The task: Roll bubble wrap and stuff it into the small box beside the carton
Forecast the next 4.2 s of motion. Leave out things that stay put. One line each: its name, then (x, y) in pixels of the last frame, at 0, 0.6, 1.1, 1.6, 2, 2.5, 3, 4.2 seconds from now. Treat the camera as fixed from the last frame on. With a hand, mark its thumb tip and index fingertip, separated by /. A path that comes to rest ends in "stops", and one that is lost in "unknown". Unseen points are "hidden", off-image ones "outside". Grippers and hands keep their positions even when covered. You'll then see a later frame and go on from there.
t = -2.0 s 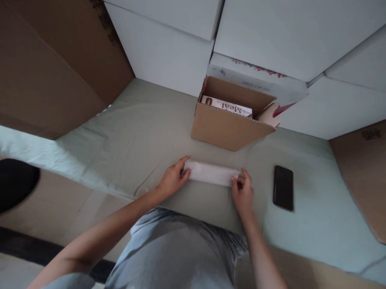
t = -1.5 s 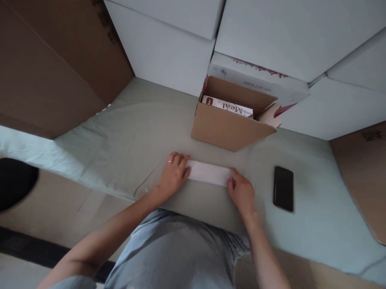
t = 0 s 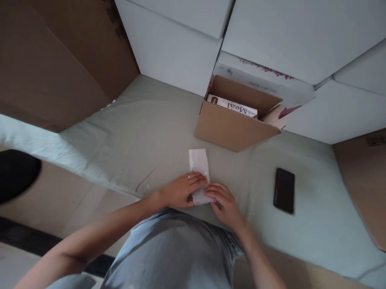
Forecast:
sheet of bubble wrap: (200, 175) (200, 170) (199, 167) (202, 177) (200, 172) (203, 171) (212, 188) (262, 122)
left hand: (197, 202)/(207, 186) (199, 178)/(205, 171) (196, 172)/(204, 164) (198, 185)/(200, 171) (200, 169)/(199, 161) (204, 175)/(199, 158) (213, 194)/(222, 171) (213, 116)/(218, 110)
right hand: (210, 200)/(203, 195) (210, 189)/(206, 180) (208, 184)/(199, 173) (211, 185)/(207, 172) (207, 182)/(202, 170) (210, 180)/(208, 168) (221, 194)/(225, 186) (268, 115)/(271, 115)

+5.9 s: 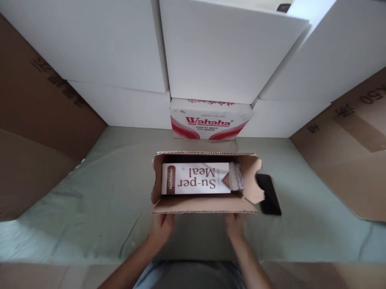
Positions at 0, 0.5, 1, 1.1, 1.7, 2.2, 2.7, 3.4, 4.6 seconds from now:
sheet of bubble wrap: hidden (210, 173) (218, 155) (218, 155) (220, 154) (219, 152) (223, 138) (205, 202) (204, 209)
small brown cardboard box holding a Su-per Meal carton: hidden (179, 171) (197, 154) (198, 153) (193, 154) stops

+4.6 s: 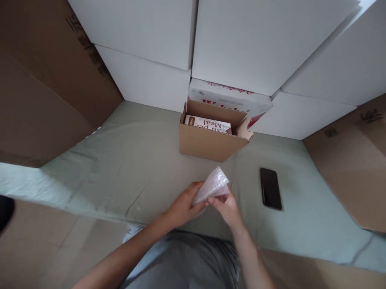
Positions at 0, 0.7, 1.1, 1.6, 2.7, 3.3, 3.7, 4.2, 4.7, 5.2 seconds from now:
sheet of bubble wrap: (212, 187) (206, 213) (202, 190) (200, 194) (202, 198) (199, 194) (198, 184) (199, 180) stops
left hand: (208, 203)/(209, 185) (205, 209)/(204, 183) (181, 180)/(183, 178) (188, 190)/(198, 177) (194, 220)/(199, 195) (187, 212)/(191, 208) (177, 214)/(185, 201) (179, 188)/(181, 188) (177, 184)/(177, 178) (180, 189)/(185, 179)

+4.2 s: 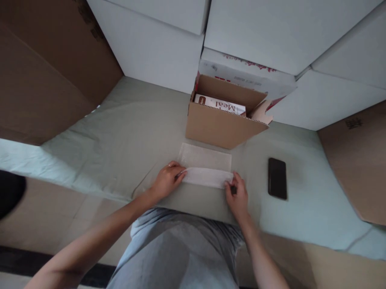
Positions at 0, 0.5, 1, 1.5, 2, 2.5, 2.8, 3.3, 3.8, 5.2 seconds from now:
sheet of bubble wrap: (206, 167) (205, 167) (205, 167) (205, 167) (206, 168) (204, 169) (203, 169) (197, 169) (198, 179) (202, 172)
left hand: (185, 173)/(187, 173) (183, 170)/(183, 163) (187, 175)/(192, 165) (187, 180)/(194, 170) (183, 171)/(185, 172) (183, 164)/(182, 153) (182, 163)/(180, 151) (201, 184)/(206, 174) (192, 199)/(204, 185) (197, 177)/(206, 169)
right hand: (228, 184)/(232, 173) (227, 186)/(224, 181) (227, 186)/(224, 182) (222, 191)/(223, 179) (231, 181)/(230, 175) (228, 176)/(226, 166) (228, 174)/(224, 166) (225, 190)/(220, 180) (208, 205)/(201, 201) (207, 193)/(200, 181)

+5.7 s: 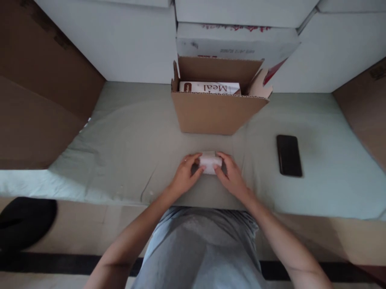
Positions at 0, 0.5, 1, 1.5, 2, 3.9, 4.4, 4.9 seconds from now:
sheet of bubble wrap: (210, 163) (206, 158) (209, 166) (294, 114) (252, 84) (249, 136) (243, 119) (238, 112)
small brown cardboard box holding a Su-per Meal carton: (216, 98) (216, 98) (216, 98) (216, 98) (216, 98) (212, 150) (208, 121) (207, 113)
left hand: (204, 168)/(203, 156) (198, 155)/(196, 150) (212, 171)/(203, 150) (206, 159)/(215, 137) (194, 111)/(203, 92) (177, 162)/(179, 153) (177, 144)/(178, 130) (179, 136)/(178, 119)
right hand: (217, 167)/(215, 153) (211, 169)/(207, 157) (219, 175)/(221, 164) (290, 127)/(299, 111) (260, 74)/(259, 66) unknown

